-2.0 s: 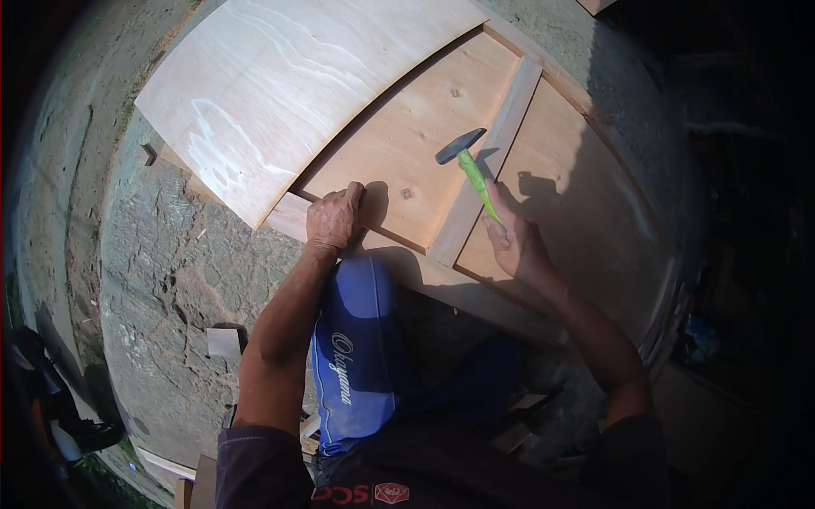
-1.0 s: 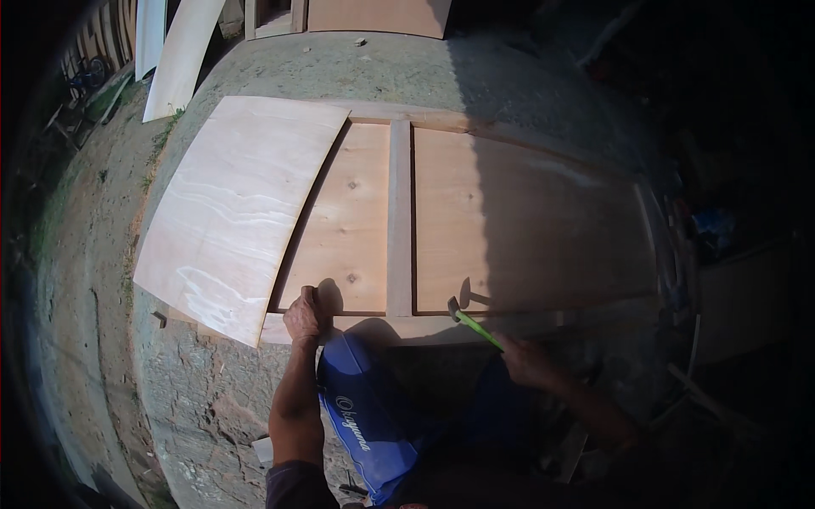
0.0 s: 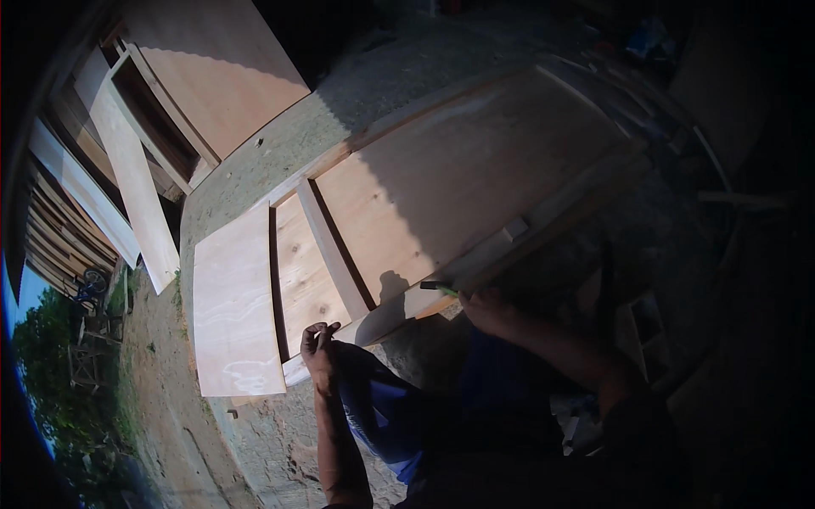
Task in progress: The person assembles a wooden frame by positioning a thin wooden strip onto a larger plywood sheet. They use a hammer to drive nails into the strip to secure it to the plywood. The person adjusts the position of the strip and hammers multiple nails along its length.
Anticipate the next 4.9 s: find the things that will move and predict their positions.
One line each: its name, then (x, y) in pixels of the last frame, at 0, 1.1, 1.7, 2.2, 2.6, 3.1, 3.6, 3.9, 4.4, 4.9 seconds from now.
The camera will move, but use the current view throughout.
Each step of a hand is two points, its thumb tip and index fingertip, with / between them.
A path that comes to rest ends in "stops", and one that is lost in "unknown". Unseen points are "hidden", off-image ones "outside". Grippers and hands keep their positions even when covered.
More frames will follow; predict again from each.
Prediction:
hammer with green handle: (450, 291) (577, 380) (563, 300) (538, 219) (440, 72) (247, 44) (252, 64) (231, 87) (227, 134) (245, 182)
left hand: (326, 326)/(326, 325) (349, 496)/(359, 492) (221, 406)/(233, 395) (199, 368)/(216, 372) (218, 283)/(230, 290) (215, 176)/(222, 180) (260, 125)/(266, 133) (361, 59)/(364, 63) (273, 99)/(271, 102) (296, 168)/(296, 168)
right hand: (472, 306)/(464, 291) (597, 409)/(595, 396) (608, 385)/(609, 375) (546, 232)/(550, 241) (447, 75)/(454, 88) (256, 35)/(259, 40) (260, 55)/(262, 53) (237, 77)/(239, 75) (225, 117)/(230, 122) (241, 160)/(243, 171)

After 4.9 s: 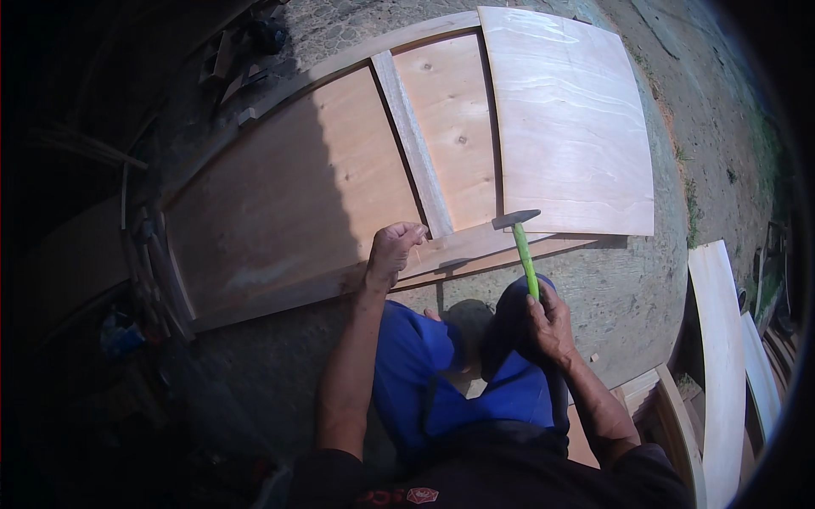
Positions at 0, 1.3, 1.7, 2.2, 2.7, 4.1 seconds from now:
hammer with green handle: (525, 251) (487, 213) (482, 207) (482, 220) (481, 211) (485, 168)
left hand: (418, 229)/(423, 235) (451, 223)/(448, 225) (451, 223)/(447, 225) (453, 225)/(449, 226) (452, 224)/(445, 221) (439, 227)/(422, 228)
right hand: (529, 298)/(532, 281) (495, 245)/(498, 221) (492, 239)/(492, 217) (494, 244)/(495, 222) (495, 238)/(493, 218) (501, 200)/(496, 177)

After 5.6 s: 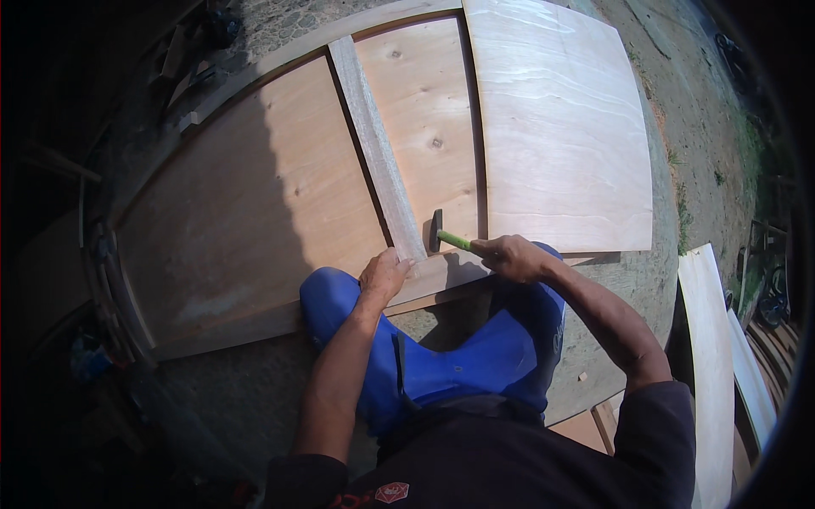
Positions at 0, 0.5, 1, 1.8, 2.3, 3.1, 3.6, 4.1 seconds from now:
hammer with green handle: (456, 241) (518, 154) (460, 237) (372, 182) (360, 217) (386, 242) (349, 235) (368, 231)
right hand: (486, 259)/(472, 237) (512, 193)/(525, 164) (489, 264)/(473, 240) (399, 235)/(402, 230) (396, 248)/(381, 231) (417, 241)/(396, 234) (398, 241)/(373, 234) (405, 232)/(377, 222)

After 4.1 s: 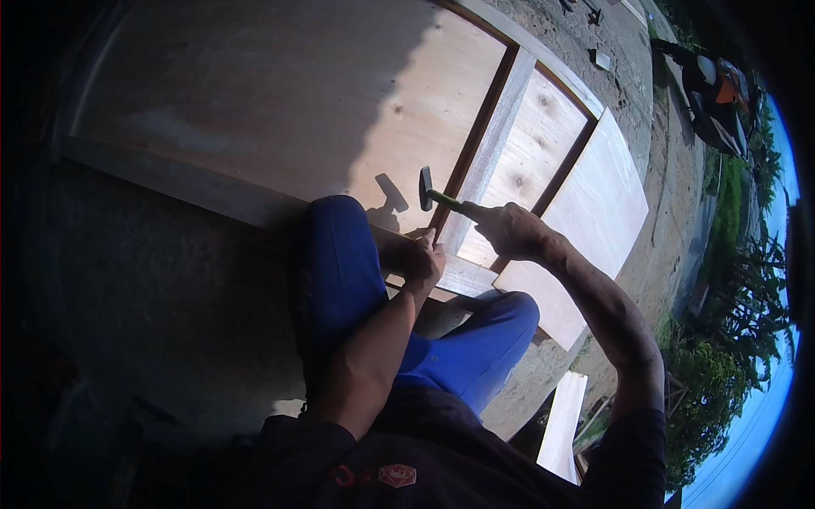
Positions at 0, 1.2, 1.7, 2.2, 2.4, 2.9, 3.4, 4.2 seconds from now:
hammer with green handle: (447, 201) (449, 228) (475, 131) (450, 239) (490, 148) (448, 217) (458, 214) (449, 232)
left hand: (440, 242)/(431, 228) (301, 164)/(281, 140) (299, 168)/(282, 145) stops
right hand: (480, 228)/(462, 201) (481, 233)/(464, 207) (486, 208)/(480, 171) (480, 255)/(463, 226) (485, 229)/(480, 190) (480, 250)/(468, 215) (484, 260)/(481, 222) (469, 270)/(464, 240)

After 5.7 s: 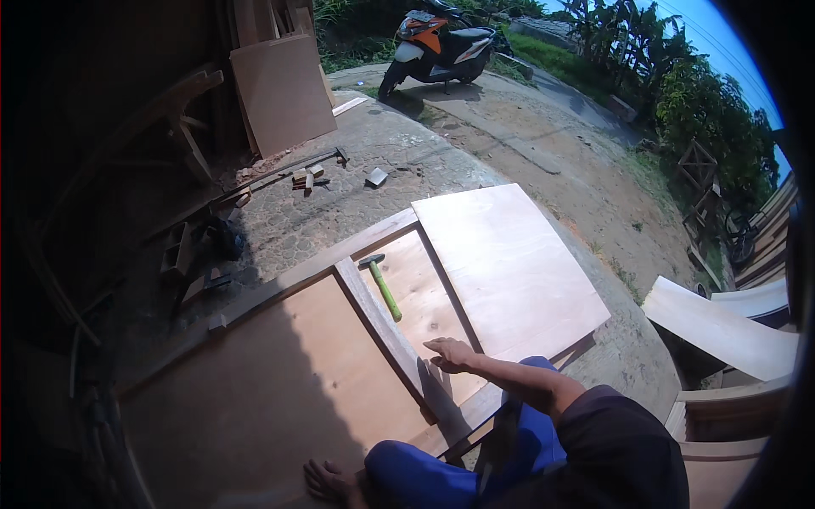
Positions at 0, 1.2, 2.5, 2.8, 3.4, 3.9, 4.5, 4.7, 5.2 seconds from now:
long thin plywood sheet: (575, 429) (575, 429) hidden hidden hidden hidden hidden (750, 141) (697, 145)
left hand: (321, 467)/(305, 467) (665, 326)/(644, 325) (696, 279)/(682, 285) (714, 270)/(701, 276) (763, 291)/(749, 323) (783, 230)/(778, 233) (770, 148)/(760, 144) (765, 156)/(751, 148) (763, 185)/(747, 183)
right hand: (431, 360)/(424, 342) (669, 467)/(655, 467) unknown

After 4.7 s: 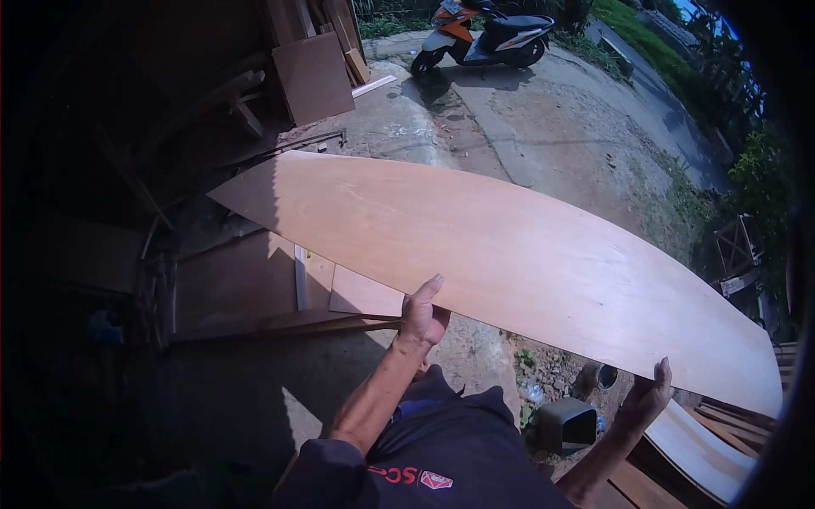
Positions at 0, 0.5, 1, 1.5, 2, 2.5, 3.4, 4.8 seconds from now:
long thin plywood sheet: (509, 255) (415, 220) (387, 221) (348, 177) (307, 174) (280, 114) (241, 183) (249, 260)
left hand: (443, 277)/(442, 260) (334, 282)/(329, 272) (303, 313)/(296, 315) (304, 297)/(296, 299) (334, 346)/(333, 338) (410, 84)/(400, 115) (333, 167)/(344, 166) (283, 211)/(298, 215)
right hand: (666, 369)/(665, 357) (540, 242)/(536, 243) (455, 179)/(451, 187) (368, 130)/(367, 140) (306, 126)/(312, 125) (285, 98)/(285, 107) (234, 166)/(233, 172) (239, 194)/(241, 197)

